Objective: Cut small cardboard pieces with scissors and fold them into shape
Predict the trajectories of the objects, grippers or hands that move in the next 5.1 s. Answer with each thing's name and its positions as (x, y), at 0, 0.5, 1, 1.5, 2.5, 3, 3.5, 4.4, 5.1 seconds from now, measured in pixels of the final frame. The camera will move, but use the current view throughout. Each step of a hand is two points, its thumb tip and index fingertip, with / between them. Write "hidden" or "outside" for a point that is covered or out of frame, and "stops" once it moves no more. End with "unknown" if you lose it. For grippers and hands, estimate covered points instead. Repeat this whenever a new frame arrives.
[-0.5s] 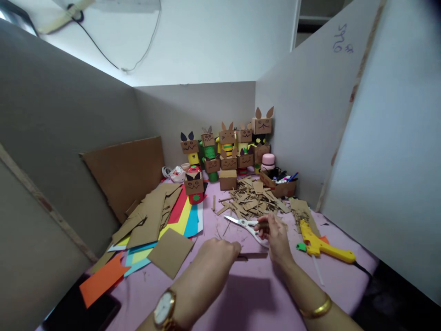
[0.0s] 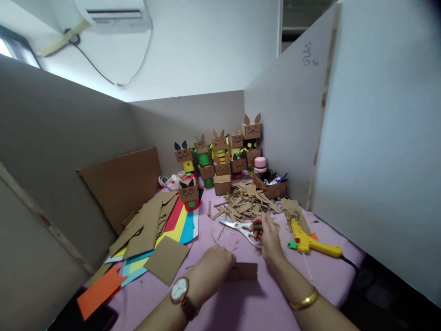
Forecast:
brown cardboard piece with pen marks: (240, 271) (245, 275) (227, 252) (226, 255) (214, 248) (223, 260) (226, 265) (218, 255) (220, 255)
left hand: (226, 264)/(231, 276) (228, 266)/(234, 277) (233, 264)/(237, 254) (231, 266)/(235, 253) (217, 258)/(224, 249) (225, 272)/(234, 257) (227, 277)/(238, 258) (219, 263)/(225, 256) (222, 260)/(225, 256)
right hand: (267, 212)/(255, 223) (264, 212)/(255, 223) (246, 221)/(238, 233) (234, 255)/(228, 253) (239, 239)/(234, 254) (236, 259)/(237, 265) (239, 263)/(230, 267) (236, 296)/(228, 281) (222, 281)/(229, 275)

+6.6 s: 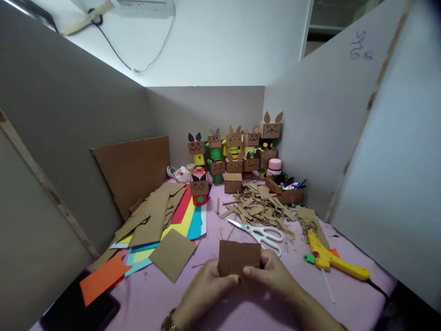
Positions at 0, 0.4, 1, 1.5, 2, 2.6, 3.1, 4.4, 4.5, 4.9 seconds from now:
white-handled scissors: (255, 232) (255, 232) (255, 232) (259, 239) (279, 243) (265, 271) stops
brown cardboard piece with pen marks: (240, 264) (248, 243) (235, 237) (228, 236) (229, 235) (230, 236) (234, 237) (237, 241) stops
left hand: (239, 280)/(244, 265) (246, 262)/(243, 241) (234, 243)/(231, 234) (226, 240)/(223, 230) (224, 241)/(223, 228) (224, 243)/(223, 226) (227, 245)/(226, 227) (230, 248)/(229, 229) stops
right hand: (246, 271)/(237, 263) (255, 246)/(249, 231) (260, 234)/(255, 238) (270, 245)/(259, 231) (273, 258)/(268, 237) (275, 296)/(264, 260) (271, 291)/(263, 255) (270, 295)/(264, 267) stops

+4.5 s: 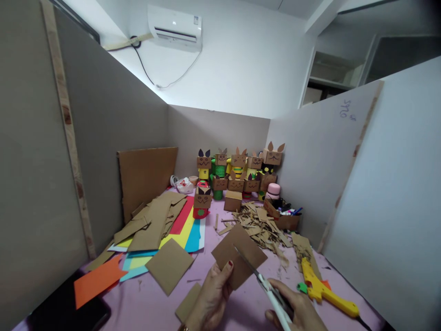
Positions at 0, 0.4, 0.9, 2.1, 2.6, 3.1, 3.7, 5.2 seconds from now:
brown cardboard piece with pen marks: (238, 257) (239, 257) (241, 259) (241, 260) (243, 261) (243, 262) (246, 262) (246, 270)
left hand: (233, 261)/(232, 244) (234, 262)/(233, 246) (236, 264)/(236, 247) (237, 265)/(238, 252) (240, 267)/(241, 251) (240, 267)/(241, 251) (241, 268)/(242, 253) (245, 270)/(247, 266)
right hand: (266, 316)/(261, 289) (268, 316)/(262, 289) (268, 315)/(263, 292) (265, 318)/(259, 296) (267, 320)/(261, 298) (267, 319)/(261, 300) (266, 317)/(258, 295) (261, 304)/(255, 285)

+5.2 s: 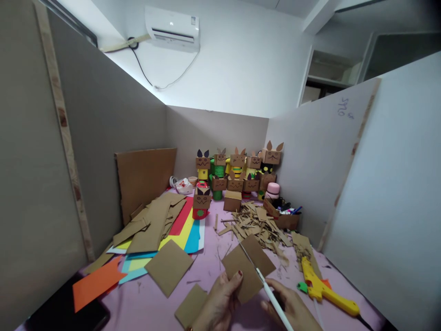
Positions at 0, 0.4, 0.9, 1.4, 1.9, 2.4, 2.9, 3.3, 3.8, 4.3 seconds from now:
white-handled scissors: (265, 284) (266, 292) (267, 284) (267, 287) (268, 277) (264, 305) (257, 293) stops
brown cardboard piece with pen marks: (245, 270) (243, 272) (243, 273) (245, 277) (236, 265) (245, 275) (245, 318) (246, 320) (245, 296) (236, 294)
rectangular cardboard offcut: hidden (258, 255) (260, 256) (261, 271) stops
left hand: (244, 270)/(247, 266) (244, 271)/(246, 260) (246, 272)/(247, 259) (248, 274)/(250, 264) (238, 264)/(241, 257) (250, 276)/(253, 269) unknown
right hand: (261, 304)/(255, 285) (263, 314)/(255, 290) (267, 312)/(258, 287) (260, 310)/(255, 291) (269, 293)/(265, 274) (269, 285)/(259, 277) (257, 328)/(254, 315) (250, 318)/(250, 322) (253, 298)/(252, 297) (262, 292)/(256, 286)

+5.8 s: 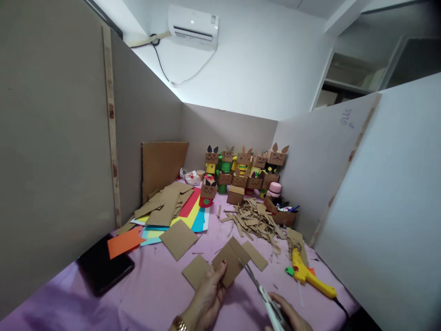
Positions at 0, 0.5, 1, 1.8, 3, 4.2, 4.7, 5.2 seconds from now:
white-handled scissors: hidden hidden hidden (262, 291) (272, 287) (267, 281) stops
brown cardboard piece with pen marks: (231, 261) (234, 263) (235, 265) (237, 267) (237, 273) (241, 290) stops
left hand: (229, 262)/(227, 254) (231, 264)/(231, 256) (232, 267)/(232, 256) (234, 267)/(236, 259) (236, 269)/(238, 262) (242, 295)/(247, 293) (242, 292)/(248, 290) (238, 289)/(242, 279)

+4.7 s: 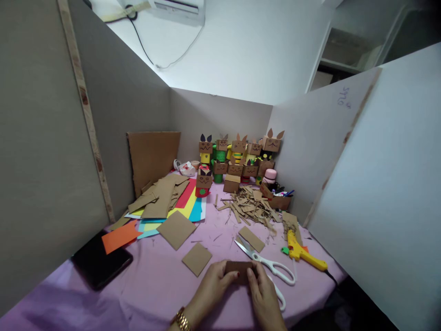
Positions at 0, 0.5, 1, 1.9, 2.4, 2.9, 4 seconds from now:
white-handled scissors: (263, 262) (263, 262) (263, 262) (263, 262) (260, 264) (261, 266) (275, 263)
left hand: (240, 275)/(246, 273) (237, 272)/(240, 263) (234, 270)/(237, 271) stops
right hand: (250, 269)/(245, 264) (248, 268)/(242, 264) (246, 268)/(240, 265) (246, 270)/(243, 265) (270, 278)/(266, 262) (272, 280)/(265, 265) (266, 273)/(267, 257)

